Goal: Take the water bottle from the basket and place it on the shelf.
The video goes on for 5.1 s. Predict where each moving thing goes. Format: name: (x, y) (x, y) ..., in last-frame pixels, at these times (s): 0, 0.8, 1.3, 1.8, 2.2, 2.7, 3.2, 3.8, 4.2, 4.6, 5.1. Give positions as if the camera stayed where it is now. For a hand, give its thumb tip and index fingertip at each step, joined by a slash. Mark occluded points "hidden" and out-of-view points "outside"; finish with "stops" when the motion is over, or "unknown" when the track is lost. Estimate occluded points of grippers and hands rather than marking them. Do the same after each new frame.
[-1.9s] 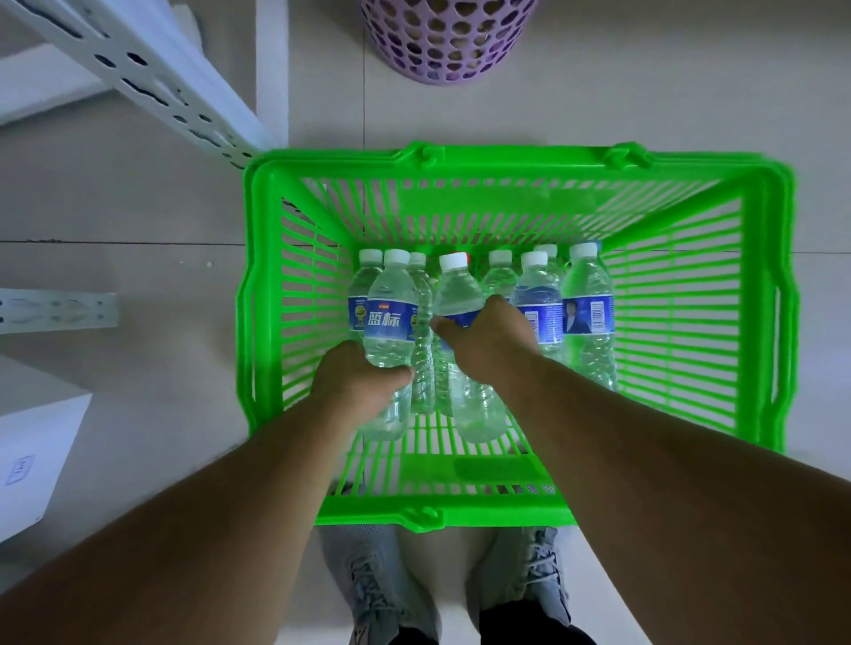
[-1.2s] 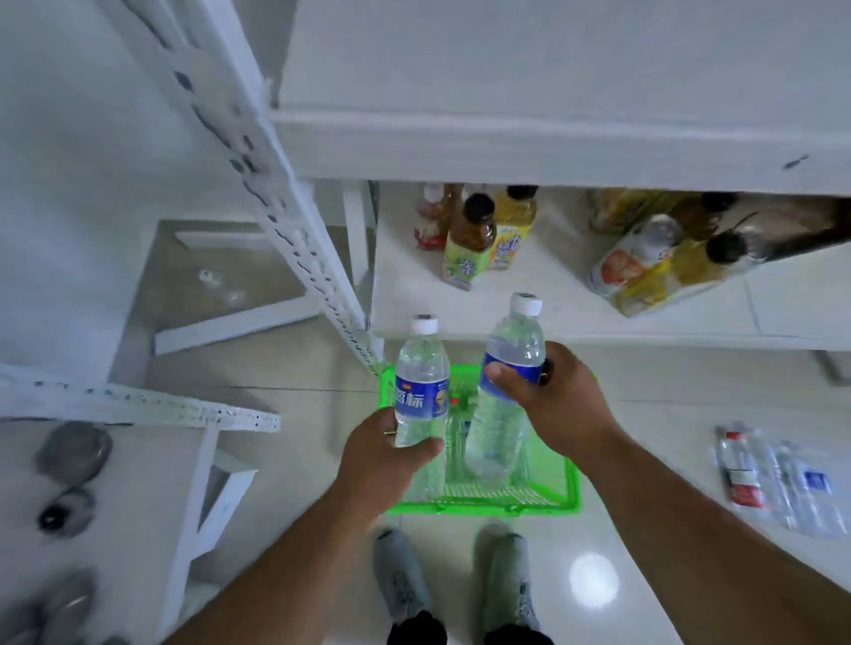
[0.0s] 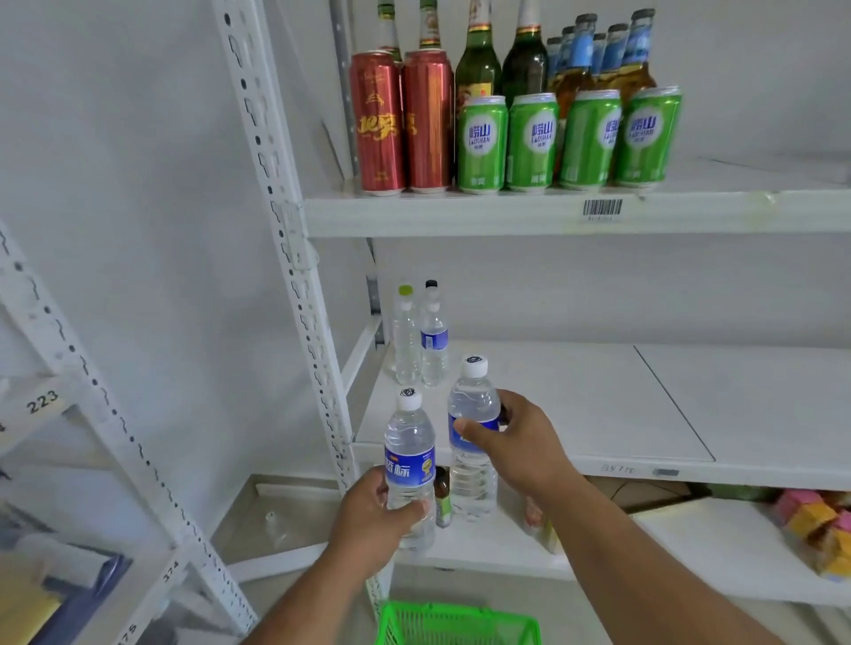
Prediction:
blue-label water bottle: (410, 469) (403, 386) (406, 367) (405, 367) (405, 364) stops
blue-label water bottle: (473, 438) (435, 364) stops
left hand: (427, 508)/(414, 481) (410, 397)/(397, 380) (414, 381)/(406, 363) (415, 383)/(406, 361) (409, 390)/(390, 369) (409, 406)/(394, 380) (424, 522)/(404, 484) outside/(417, 624) outside outside outside
right hand: (462, 423)/(470, 404) (424, 356)/(428, 345) (427, 350)/(429, 341) (424, 355)/(435, 340) (432, 377)/(460, 360) (422, 396)/(439, 379) (452, 517)/(469, 481) (503, 636)/(523, 611) (498, 636)/(519, 627) outside outside

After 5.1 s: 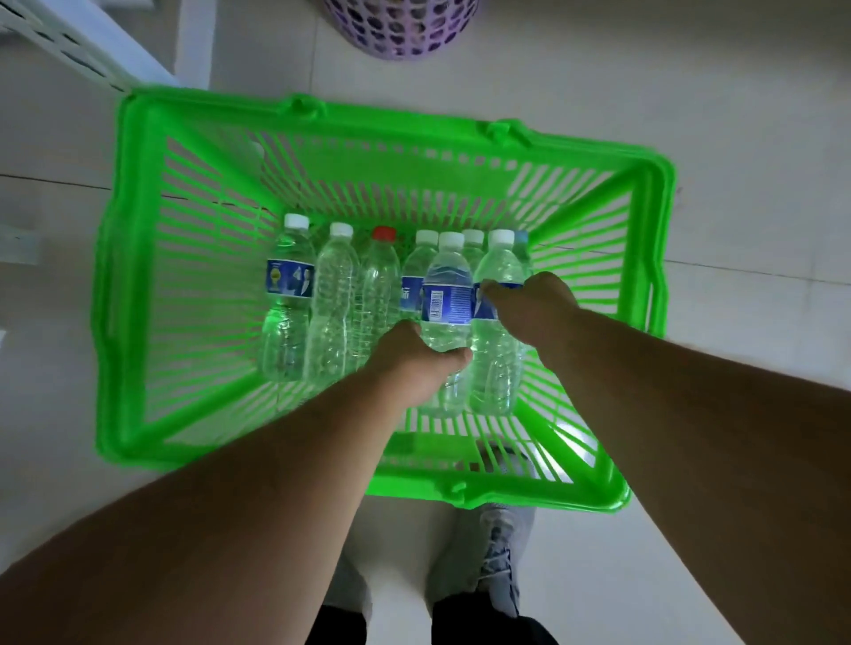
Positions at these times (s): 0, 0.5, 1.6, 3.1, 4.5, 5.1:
left hand: (471, 346)/(418, 324) (455, 363)/(420, 342) unknown

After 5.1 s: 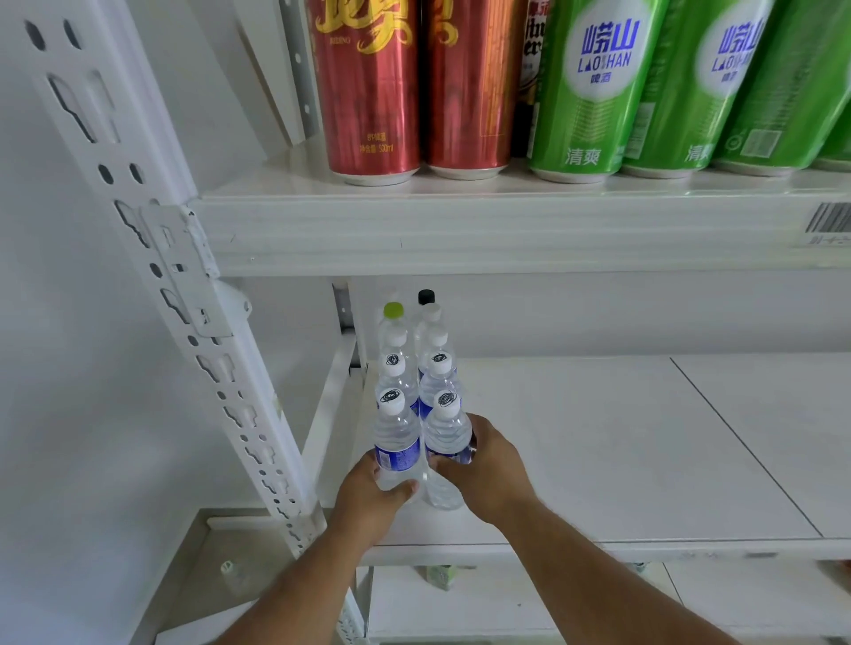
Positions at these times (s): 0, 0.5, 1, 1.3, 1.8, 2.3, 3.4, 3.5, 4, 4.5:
left hand: (418, 482)/(396, 450) (411, 509)/(379, 464) (422, 565)/(385, 505) (432, 640)/(398, 576) outside outside outside outside outside outside
right hand: (434, 458)/(447, 436) (441, 483)/(472, 445) (453, 551)/(480, 504) (474, 643)/(492, 568) outside outside outside outside outside outside

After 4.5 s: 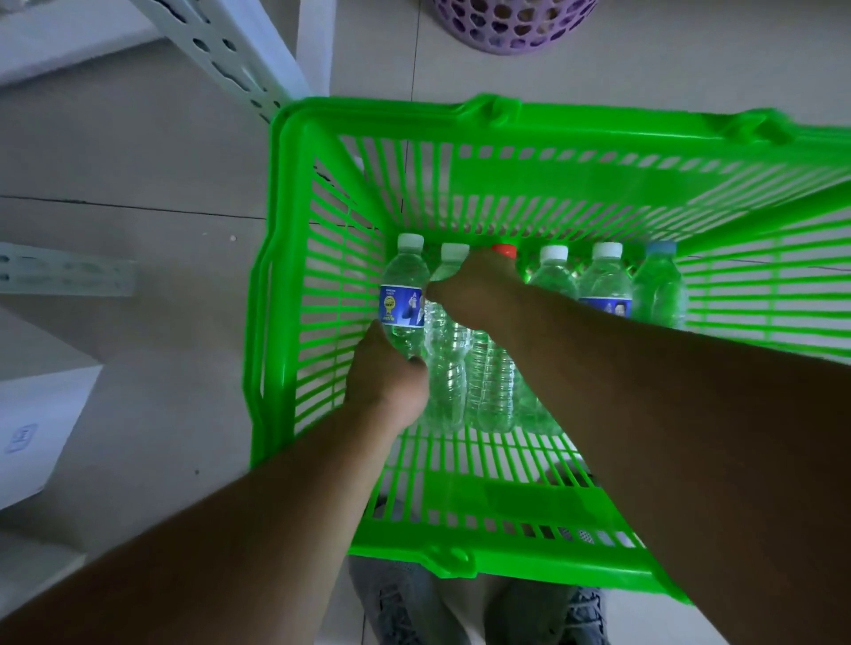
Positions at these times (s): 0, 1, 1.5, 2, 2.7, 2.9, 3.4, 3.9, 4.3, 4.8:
blue-label water bottle: (403, 319) (445, 325) hidden hidden hidden hidden hidden hidden hidden hidden
unlabeled white-cap water bottle: (447, 336) (515, 331) hidden hidden hidden hidden hidden hidden hidden hidden
left hand: (413, 356)/(397, 328) (446, 355)/(432, 358) (542, 472)/(444, 403) unknown
right hand: (417, 287)/(453, 289) (482, 303)/(513, 302) unknown

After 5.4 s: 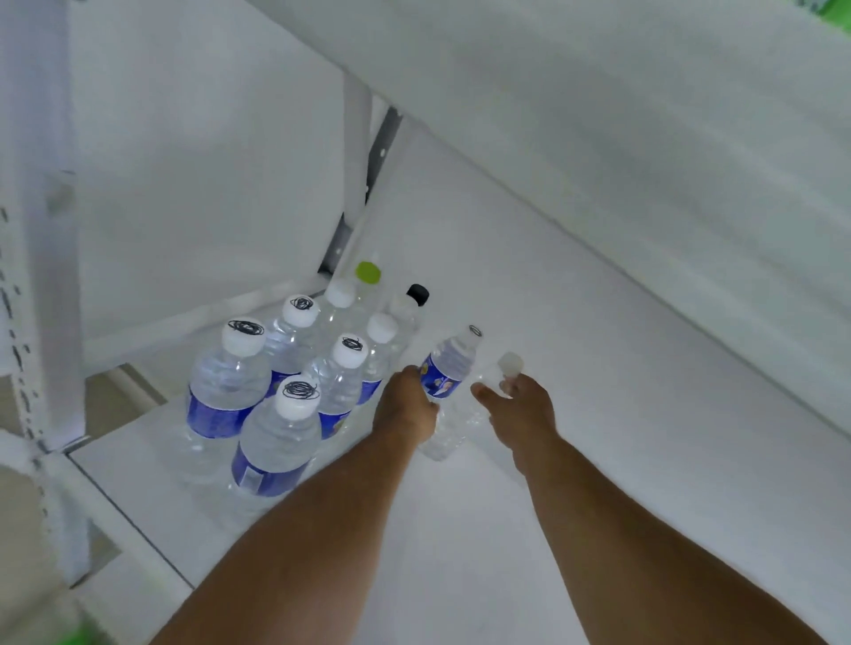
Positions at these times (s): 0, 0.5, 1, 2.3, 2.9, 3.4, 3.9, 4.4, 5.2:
left hand: (436, 405)/(425, 383) (436, 424)/(405, 372) (397, 540)/(401, 451) outside outside outside outside outside outside
right hand: (474, 382)/(498, 373) (474, 408)/(505, 403) (424, 504)/(467, 479) outside outside outside outside outside outside

